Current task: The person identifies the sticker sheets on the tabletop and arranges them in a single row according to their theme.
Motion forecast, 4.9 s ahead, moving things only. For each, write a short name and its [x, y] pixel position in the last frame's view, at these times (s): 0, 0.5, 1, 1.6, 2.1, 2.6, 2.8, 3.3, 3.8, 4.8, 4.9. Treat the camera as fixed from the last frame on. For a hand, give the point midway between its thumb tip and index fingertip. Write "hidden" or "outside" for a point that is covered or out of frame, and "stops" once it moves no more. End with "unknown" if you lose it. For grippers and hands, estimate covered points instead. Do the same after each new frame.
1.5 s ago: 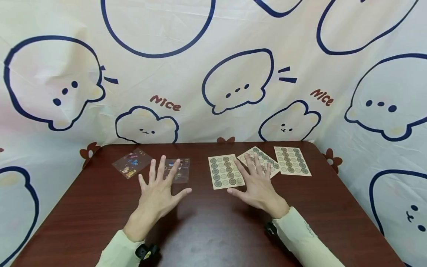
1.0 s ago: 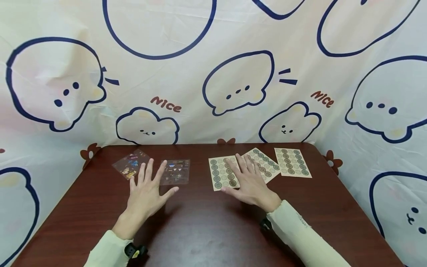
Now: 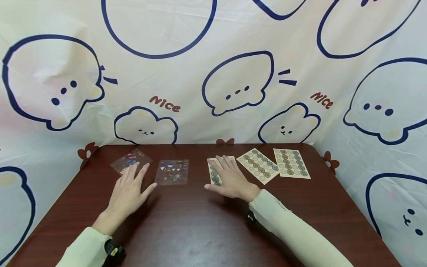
clear sticker sheet with colorful cartoon characters: [131, 162] [131, 162] [131, 162] [131, 162] [132, 163] [130, 167] [130, 167] [126, 177] [128, 186] [127, 196] [126, 196]
left hand: [147, 174] [139, 172] [131, 169] [126, 170] [124, 169] [119, 172] [120, 174] [111, 182] [112, 191] [110, 199] [110, 199]
right hand: [203, 172] [193, 172] [182, 173] [173, 176] [163, 179] [159, 179] [158, 180] [152, 185] [144, 196] [133, 197] [133, 198]

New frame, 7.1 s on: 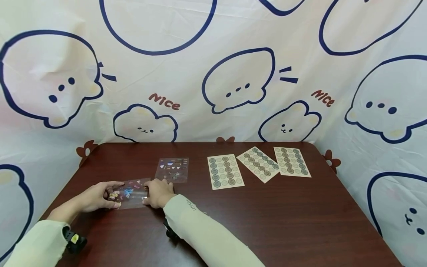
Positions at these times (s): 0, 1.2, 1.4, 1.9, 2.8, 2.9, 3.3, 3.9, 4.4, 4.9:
clear sticker sheet with colorful cartoon characters: [128, 194] [125, 194] [124, 195] [122, 198] [126, 209] [126, 212] [126, 220] stops
left hand: [118, 194] [116, 190] [115, 190] [112, 192] [115, 202] [116, 204] [116, 212] [115, 216] stops
right hand: [137, 193] [133, 192] [133, 192] [131, 196] [136, 208] [135, 210] [135, 218] stops

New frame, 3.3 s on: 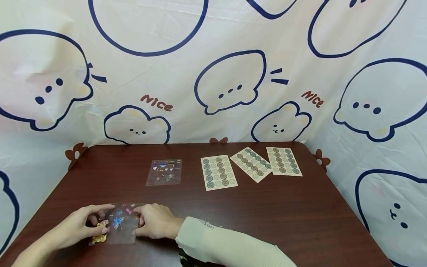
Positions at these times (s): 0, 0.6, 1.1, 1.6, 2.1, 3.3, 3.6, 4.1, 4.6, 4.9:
left hand: [108, 216] [107, 220] [107, 221] [106, 221] [106, 221] [107, 206] [112, 201] [121, 193] [131, 188] [136, 183]
right hand: [127, 221] [127, 224] [125, 223] [126, 223] [126, 224] [134, 210] [139, 202] [149, 192] [158, 186] [160, 182]

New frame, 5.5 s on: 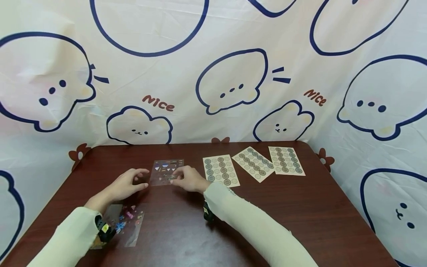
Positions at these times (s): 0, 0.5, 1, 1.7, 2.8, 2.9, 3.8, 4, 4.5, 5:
left hand: [144, 179] [151, 176] [152, 173] [153, 174] stops
right hand: [167, 179] [171, 176] [171, 173] [173, 172] [174, 174] stops

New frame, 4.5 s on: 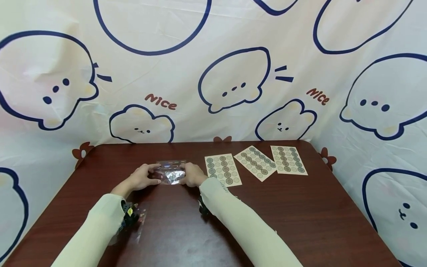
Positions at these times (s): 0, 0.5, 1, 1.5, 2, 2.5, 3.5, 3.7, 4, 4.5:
clear sticker sheet with holographic shapes: [170, 172] [171, 173] [171, 174] [171, 176] [170, 178] [169, 178] [167, 184] [167, 185] [168, 187] [168, 190]
left hand: [157, 174] [156, 175] [156, 176] [156, 176] [155, 178] [154, 178] [152, 184] [152, 186] [152, 188] [153, 190]
right hand: [175, 174] [174, 175] [175, 175] [175, 176] [174, 177] [174, 177] [172, 182] [173, 183] [174, 185] [175, 188]

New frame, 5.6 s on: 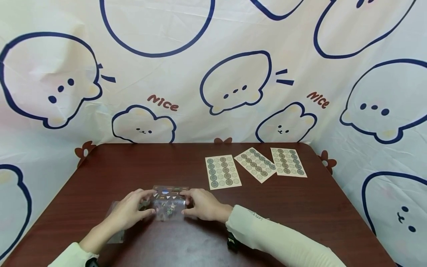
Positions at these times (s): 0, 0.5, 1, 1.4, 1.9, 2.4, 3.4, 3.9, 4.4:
clear sticker sheet with holographic shapes: [169, 203] [168, 210] [167, 218] stops
left hand: [152, 202] [153, 208] [154, 216] [155, 219] [155, 221] [154, 221] [154, 222] [154, 215] [161, 200]
right hand: [176, 203] [176, 209] [177, 215] [178, 219] [177, 220] [176, 221] [176, 220] [179, 216] [185, 203]

